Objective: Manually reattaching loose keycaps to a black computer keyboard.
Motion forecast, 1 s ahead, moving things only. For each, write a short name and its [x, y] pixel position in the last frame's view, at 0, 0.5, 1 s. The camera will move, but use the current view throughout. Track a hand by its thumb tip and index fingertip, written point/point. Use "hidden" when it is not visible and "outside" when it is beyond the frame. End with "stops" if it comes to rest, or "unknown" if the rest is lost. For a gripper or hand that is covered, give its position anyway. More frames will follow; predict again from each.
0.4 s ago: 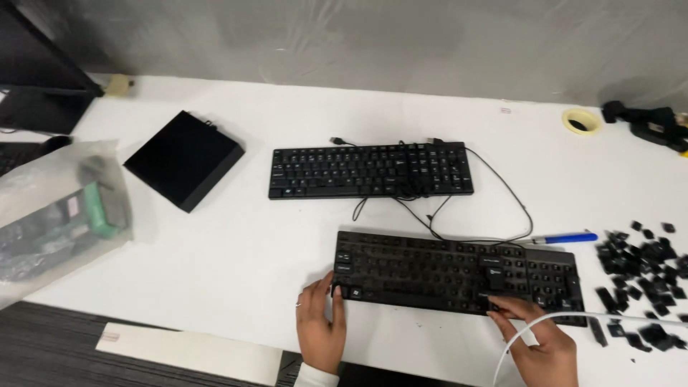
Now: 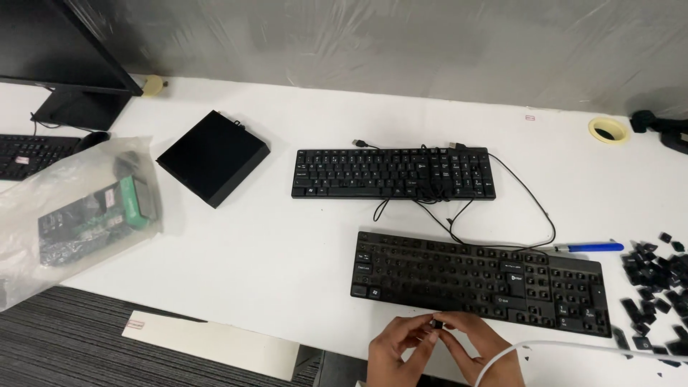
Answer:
left hand: [430, 332]/[428, 313] [431, 332]/[429, 328] [399, 312]/[402, 304]

